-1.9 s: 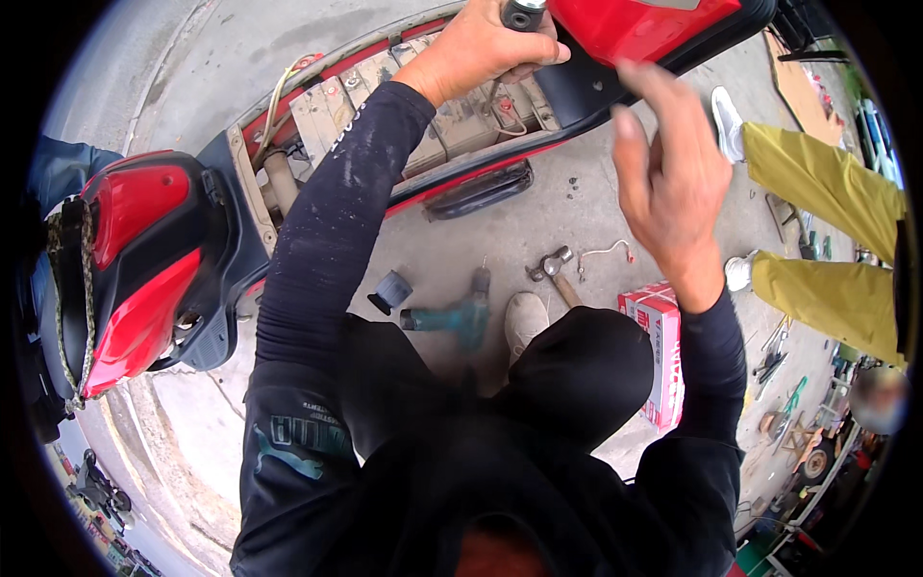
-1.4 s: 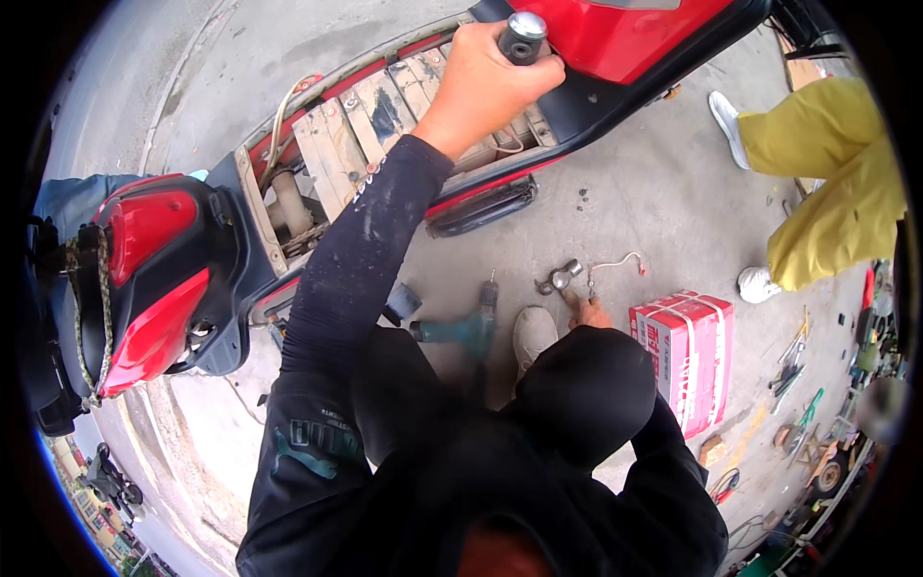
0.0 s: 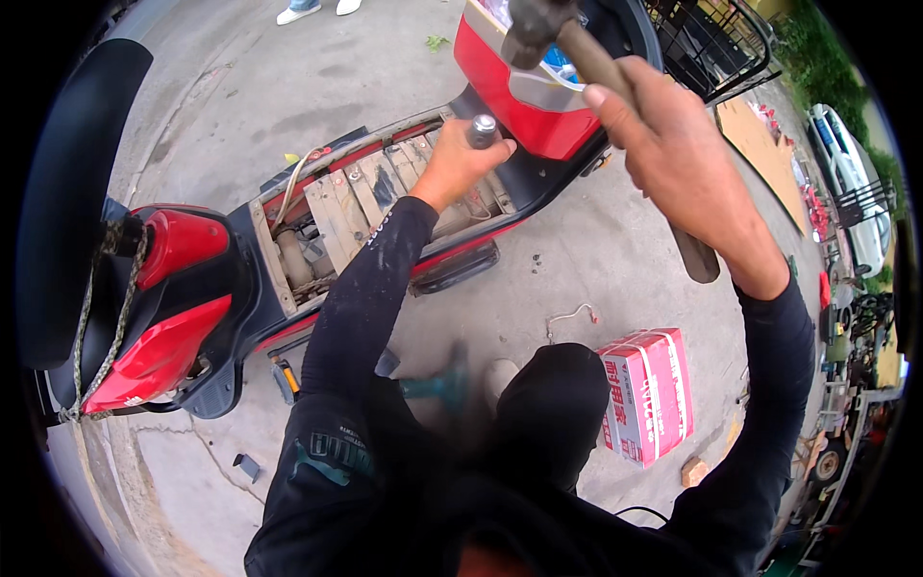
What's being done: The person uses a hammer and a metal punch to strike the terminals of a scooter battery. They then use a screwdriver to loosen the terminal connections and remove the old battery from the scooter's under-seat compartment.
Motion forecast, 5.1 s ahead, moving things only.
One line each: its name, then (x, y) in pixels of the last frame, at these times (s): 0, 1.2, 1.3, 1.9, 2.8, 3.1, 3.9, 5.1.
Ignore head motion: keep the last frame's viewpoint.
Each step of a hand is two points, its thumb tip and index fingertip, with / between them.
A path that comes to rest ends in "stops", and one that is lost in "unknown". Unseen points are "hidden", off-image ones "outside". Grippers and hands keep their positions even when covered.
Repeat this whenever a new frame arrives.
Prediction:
black-handled screwdriver with metal striking cap: (482, 134) (472, 169) (471, 165) hidden hidden hidden (455, 143) (475, 171)
ball-peen hammer with wooden handle: (606, 84) (530, 355) stops
left hand: (512, 142)/(495, 152) (492, 154)/(491, 132) (491, 158)/(492, 135) (515, 138)/(497, 120) (484, 118)/(469, 108) (470, 156)/(464, 139) (485, 158)/(460, 132) (459, 203)/(462, 181)
right hand: (589, 87)/(612, 102) (452, 101)/(462, 101) (450, 103)/(460, 104) (440, 116)/(456, 121) (401, 128)/(424, 121) (395, 121)/(425, 119) (463, 157)/(490, 153) (483, 140)/(482, 128)

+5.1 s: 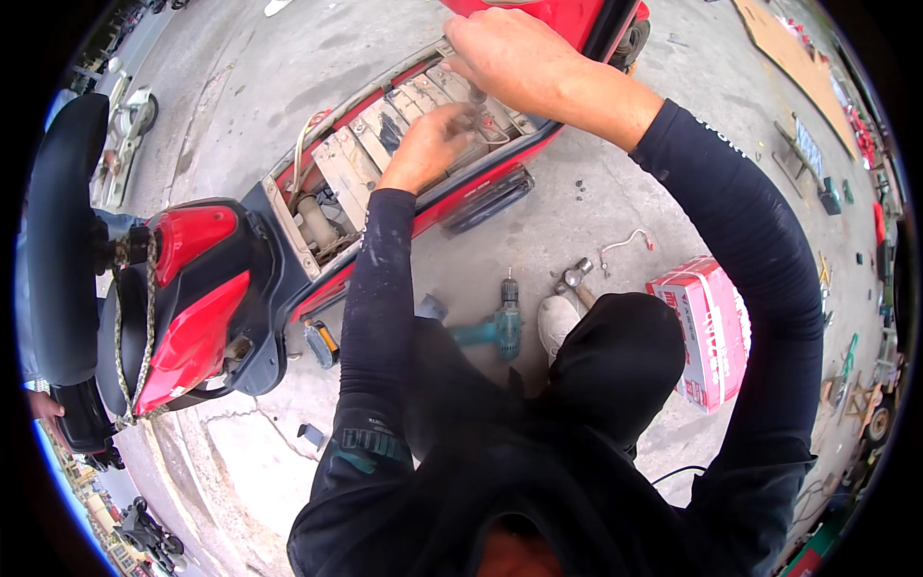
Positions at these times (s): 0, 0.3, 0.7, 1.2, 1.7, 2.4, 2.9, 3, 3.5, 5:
black-handled screwdriver with metal striking cap: (475, 95) (475, 94) (478, 92) (473, 97) (465, 93) (462, 77) (469, 89) (462, 101) (468, 79) (595, 124)
left hand: (474, 135)/(474, 112) (462, 131)/(467, 118) (462, 134)/(471, 122) (464, 135)/(468, 123) (461, 134)/(465, 125) (470, 128)/(472, 123) (459, 131)/(463, 125) (465, 129)/(468, 123) (474, 89)/(475, 62) (486, 127)/(489, 119)
right hand: (474, 61)/(472, 49) (473, 59)/(471, 50) (478, 61)/(476, 53) (462, 67)/(461, 56) (455, 75)/(461, 66) (446, 57)/(443, 50) (455, 62)/(452, 57) (460, 59)/(453, 53) (465, 71)/(468, 60) (630, 93)/(633, 107)

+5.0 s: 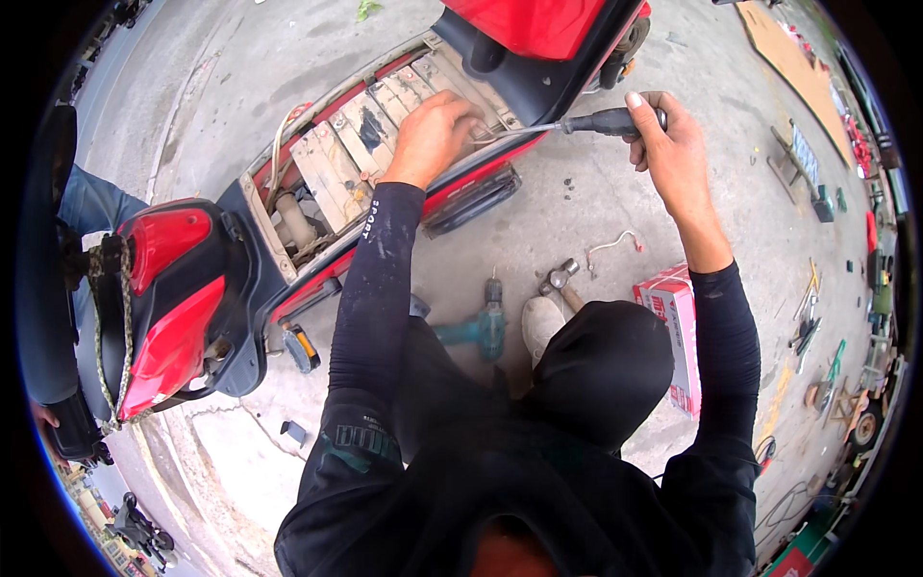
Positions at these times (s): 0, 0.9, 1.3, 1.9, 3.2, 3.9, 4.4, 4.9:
black-handled screwdriver with metal striking cap: (588, 124) (535, 96) (503, 82) (504, 82) (472, 37) (464, 39) (470, 41) (458, 44)
ball-peen hammer with wooden handle: (570, 296) (570, 296) (570, 296) (570, 296) (575, 298) hidden hidden outside
left hand: (471, 123)/(475, 114) (464, 116)/(476, 105) (463, 117)/(474, 109) (463, 117)/(472, 109) (494, 58)/(462, 46) (486, 59)/(459, 44) (492, 63)/(462, 47) (480, 58)/(455, 44)

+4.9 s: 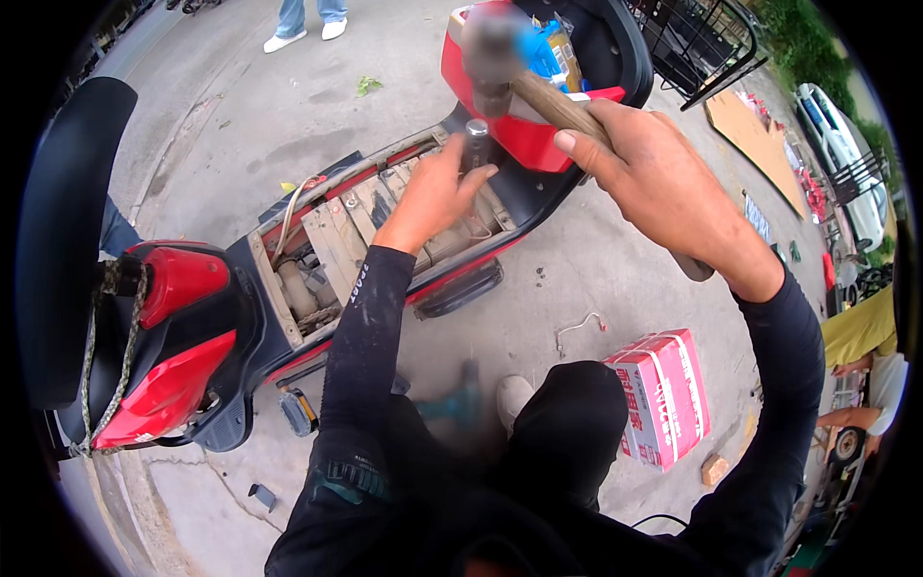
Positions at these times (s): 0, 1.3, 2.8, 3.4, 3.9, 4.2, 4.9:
black-handled screwdriver with metal striking cap: (475, 147) (473, 139) hidden hidden (459, 160) (457, 174) (475, 184)
ball-peen hammer with wooden handle: (577, 127) (579, 364) (561, 375) stops
left hand: (493, 163)/(470, 146) (495, 161)/(477, 145) (478, 172)/(475, 151) (469, 158)/(456, 146) (489, 165)/(458, 147) (464, 208)/(462, 178) (475, 214)/(468, 206)
right hand: (573, 121)/(597, 135) (576, 353)/(588, 345) (404, 137)/(427, 131) (429, 132)/(440, 125) (456, 144)/(468, 132) (469, 150)/(470, 139) (484, 155)/(483, 139)

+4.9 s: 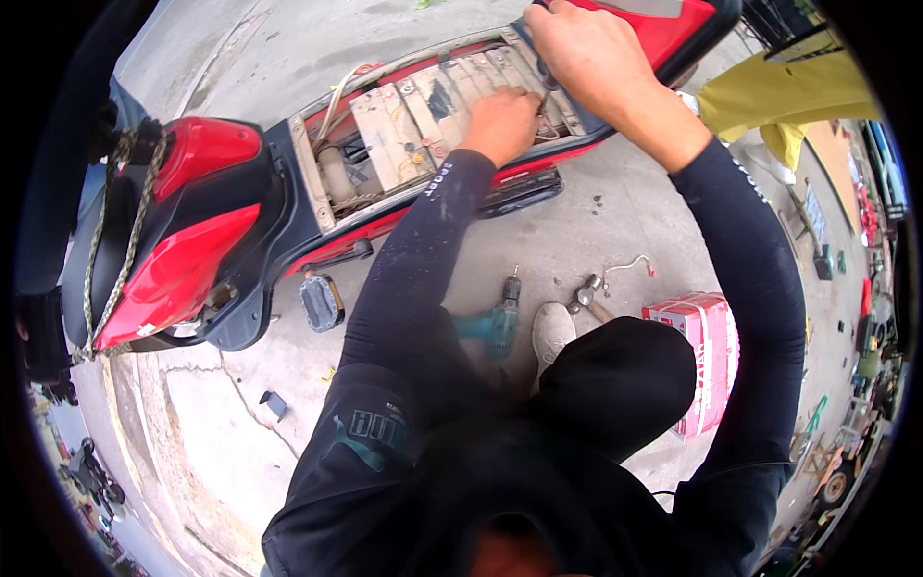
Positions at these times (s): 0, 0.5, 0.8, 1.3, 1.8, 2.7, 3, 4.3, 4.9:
black-handled screwdriver with metal striking cap: (547, 75) (550, 82) (553, 85) hidden hidden (628, 213) (405, 107) (398, 42) (438, 52)
ball-peen hammer with wooden handle: (600, 312) (600, 312) (600, 312) (600, 312) (600, 312) (600, 312) (590, 305) (608, 305) (655, 207)
short battery jumper wire with red ends: (548, 133) (548, 133) (548, 133) (544, 129) (627, 163) (631, 262) hidden hidden hidden
left hand: (539, 118)/(531, 110) (540, 122)/(532, 112) (532, 116)/(528, 108) (533, 116)/(523, 104) (612, 137)/(615, 122) (619, 236)/(619, 194) (446, 108)/(428, 81) (442, 32)/(430, 56) (488, 66)/(458, 83)
right hand: (558, 46)/(558, 31) (558, 54)/(568, 43) (567, 58)/(562, 44) (525, 38)/(524, 26) (726, 135)/(733, 118) (634, 230)/(621, 229) (578, 324)/(592, 308) (598, 314)/(596, 308) (638, 218)/(634, 217)

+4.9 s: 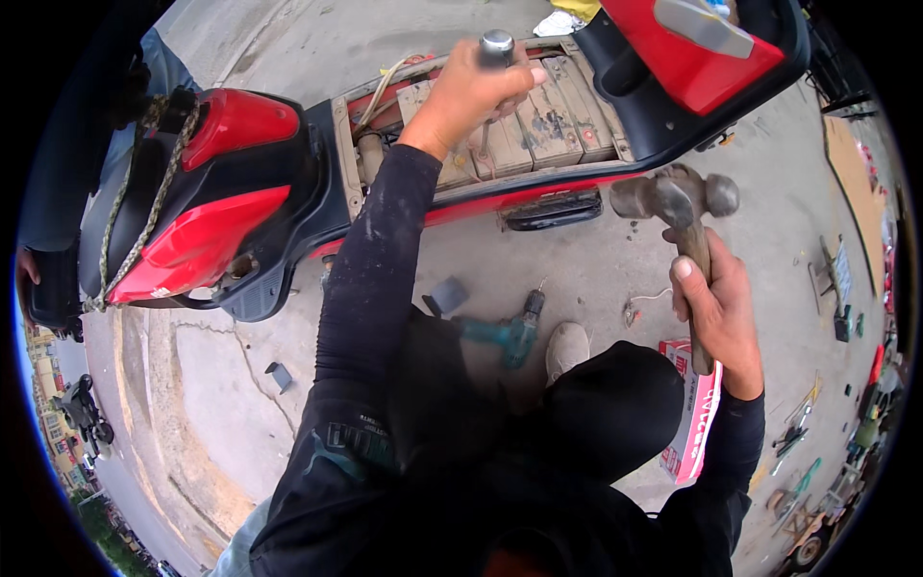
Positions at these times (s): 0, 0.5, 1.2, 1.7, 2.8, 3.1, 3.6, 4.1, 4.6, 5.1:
black-handled screwdriver with metal striking cap: (495, 56) (495, 72) (499, 67) (474, 61) (462, 105) (458, 118) (475, 80) (477, 84) (478, 91) (465, 79)
ball-peen hammer with wooden handle: (692, 252) (638, 32) outside (630, 321) (613, 339) stops
left hand: (545, 79)/(512, 92) (541, 83)/(513, 95) (532, 82)/(511, 96) (527, 79)/(491, 93) (523, 100)/(517, 86) (493, 107)/(474, 107) (504, 88)/(483, 56) (517, 92)/(521, 79) (500, 98)/(509, 78) (497, 101)/(477, 72)
right hand: (674, 262)/(668, 258) (604, 8)/(632, 38) outside (626, 330)/(639, 333) (387, 41)/(425, 66) (409, 58)/(452, 57) (470, 61)/(494, 47) (477, 63)/(501, 62) (469, 54)/(484, 50) (461, 63)/(486, 48)

